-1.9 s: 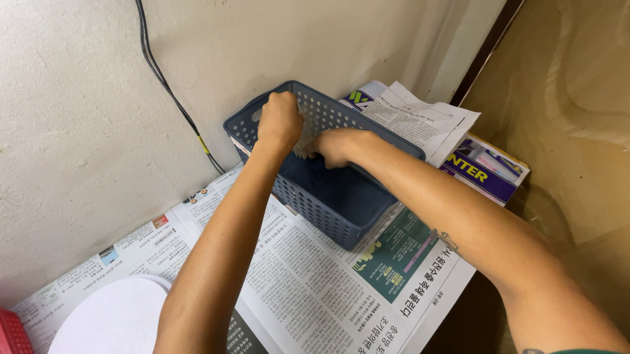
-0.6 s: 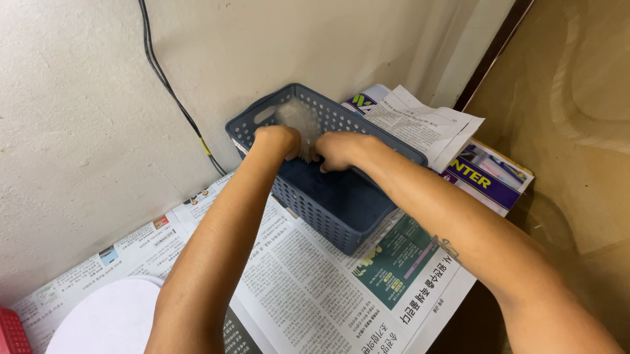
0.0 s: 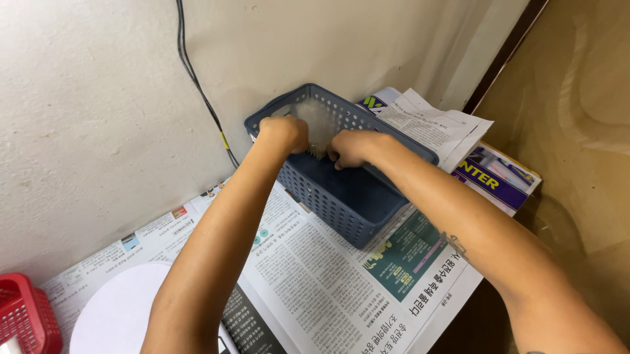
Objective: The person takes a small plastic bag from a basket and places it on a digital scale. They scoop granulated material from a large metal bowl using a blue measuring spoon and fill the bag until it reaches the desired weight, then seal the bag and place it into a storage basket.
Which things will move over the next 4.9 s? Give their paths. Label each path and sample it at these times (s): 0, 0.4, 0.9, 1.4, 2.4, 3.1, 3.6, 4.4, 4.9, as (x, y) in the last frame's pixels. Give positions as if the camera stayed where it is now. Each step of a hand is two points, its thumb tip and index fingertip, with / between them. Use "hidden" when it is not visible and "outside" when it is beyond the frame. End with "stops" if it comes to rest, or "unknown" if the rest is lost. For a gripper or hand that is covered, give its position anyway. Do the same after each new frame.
filled clear plastic sachets: (314, 128) (316, 136) (321, 140) (320, 135) (301, 126) stops
left hand: (291, 139)/(293, 141) (318, 105)/(315, 97) (317, 121)/(317, 98) (316, 120)/(314, 93) (261, 198)/(260, 200) outside outside outside outside
right hand: (336, 167)/(336, 161) (333, 152)/(330, 145) (334, 158)/(333, 155) (335, 152)/(338, 150) (262, 209)/(254, 209) outside outside outside outside/(0, 349)

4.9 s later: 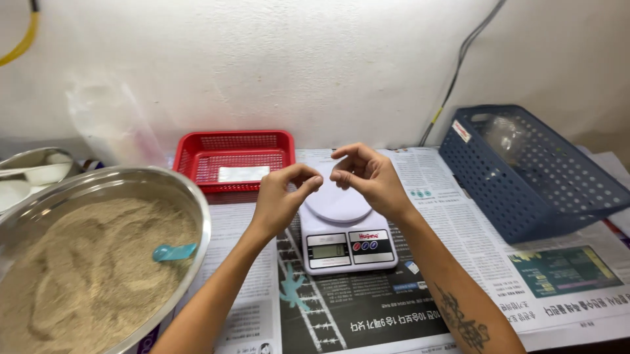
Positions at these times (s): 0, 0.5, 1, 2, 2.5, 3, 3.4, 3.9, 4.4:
small clear plastic bag: (328, 177) (329, 193) (327, 207) (331, 221) (334, 221) (329, 220) (324, 207) (325, 194) (329, 188)
left hand: (326, 179)/(325, 178) (321, 197)/(320, 192) (323, 201)/(326, 202) (331, 212)/(323, 214) (326, 205)/(331, 202) (328, 207)/(319, 213) (314, 197)/(305, 197) (321, 203)/(323, 202) (325, 206)/(329, 202)
right hand: (332, 175)/(333, 154) (340, 193)/(336, 196) (332, 203)/(332, 197) (332, 207)/(340, 214) (337, 205)/(331, 210) (329, 213)/(333, 193) (324, 219)/(327, 216) (330, 208)/(326, 207) (333, 207)/(333, 211)

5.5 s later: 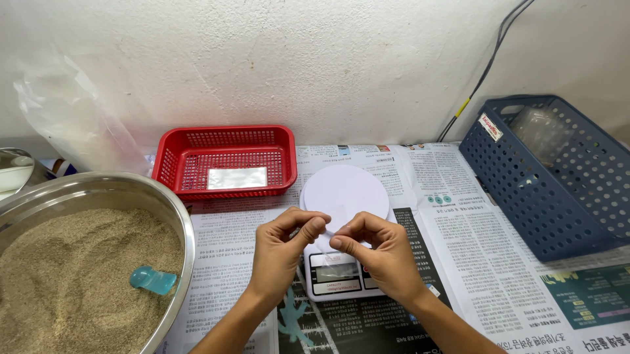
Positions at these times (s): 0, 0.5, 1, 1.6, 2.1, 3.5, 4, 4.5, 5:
small clear plastic bag: (333, 231) (327, 220) (327, 216) (331, 222) (341, 217) (343, 224) (339, 222) (339, 226) (296, 264)
left hand: (323, 222)/(328, 219) (304, 209)/(302, 208) (315, 218)/(329, 214) (334, 229)/(327, 233) (343, 245)/(336, 212) (335, 233)/(337, 230) (343, 231)/(334, 227) (338, 232)/(337, 230) (288, 283)/(262, 289)
right hand: (332, 242)/(340, 242) (330, 248)/(335, 226) (334, 238)/(343, 222) (351, 228)/(351, 208) (359, 217)/(359, 219) (347, 232)/(360, 204) (340, 231)/(340, 226) (339, 229)/(344, 229) (323, 237)/(316, 228)

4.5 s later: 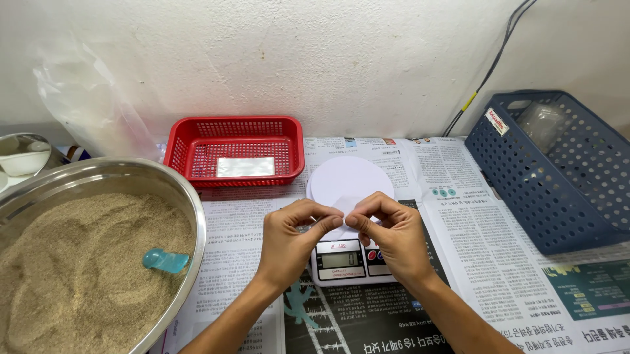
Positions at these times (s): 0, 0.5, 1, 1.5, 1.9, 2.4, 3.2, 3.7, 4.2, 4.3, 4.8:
small clear plastic bag: (345, 213) (303, 247) (32, 235) (23, 215) (9, 215) (15, 220) (35, 227) (46, 227) (47, 234) (45, 234) (42, 250)
blue measuring spoon: (165, 261) (165, 261) (165, 261) (150, 244) (101, 251) (116, 265) (123, 232) (142, 236) (157, 198) (157, 191) (145, 170)
left hand: (344, 218)/(343, 216) (296, 262)/(272, 267) (36, 246)/(27, 239) outside/(9, 212) outside outside/(11, 212) (28, 214)/(29, 219) (29, 213)/(31, 217) (28, 216)/(29, 216) (23, 215)/(28, 218) (27, 220)/(41, 222)
right hand: (345, 217)/(350, 216) (329, 223)/(323, 215) (150, 300)/(143, 280) (175, 228)/(165, 233) (111, 231)/(110, 234) (122, 246)/(120, 247) (132, 221)/(129, 217) (149, 222)/(153, 219) (171, 180)/(166, 182) (171, 174)/(167, 177) (169, 154)/(165, 154)

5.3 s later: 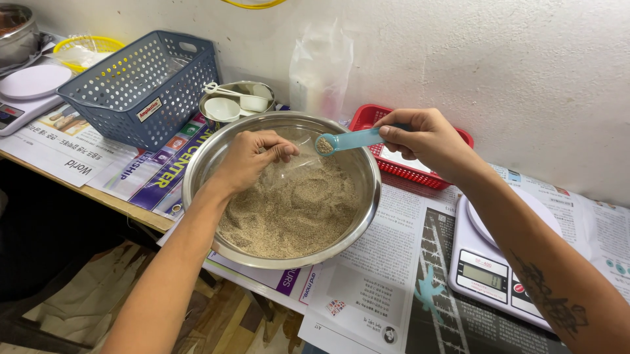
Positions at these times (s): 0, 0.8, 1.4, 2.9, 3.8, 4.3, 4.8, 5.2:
blue measuring spoon: (349, 141) (338, 139) (331, 132) (340, 160) (346, 128) (344, 129) (344, 127) (346, 123)
right hand: (380, 130)/(371, 131) (363, 130)/(356, 128) (357, 121)/(350, 116) (361, 147)/(356, 145) (374, 115)/(366, 115) (372, 117)/(362, 117) (372, 113)/(362, 112) (374, 110)/(364, 108)

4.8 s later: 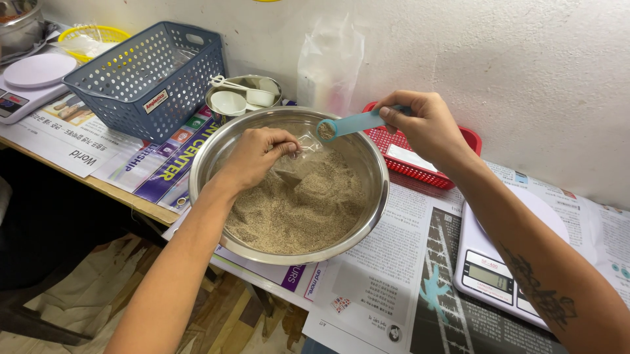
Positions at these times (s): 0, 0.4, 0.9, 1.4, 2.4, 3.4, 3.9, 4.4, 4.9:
small clear plastic bag: (296, 162) (295, 160) (299, 164) (308, 157) (291, 133) (287, 120) (296, 117) (312, 128) (323, 137)
blue measuring spoon: (351, 124) (354, 121) (353, 123) (334, 124) (362, 116) (346, 174) stops
left hand: (298, 143)/(302, 149) (304, 144)/(304, 144) (303, 142)/(304, 145) (302, 141)/(304, 139) (279, 121)/(281, 122) (292, 132)/(300, 126) (300, 139)/(300, 133) (310, 151)/(306, 147) (321, 161)/(316, 157)
right hand: (380, 110)/(371, 109) (383, 108)/(372, 105) (383, 112)/(372, 109) (357, 109)/(352, 107) (387, 99)/(379, 100) (366, 163)/(364, 158) (340, 138)/(347, 122) (307, 109)/(314, 107) (304, 126)/(313, 123)

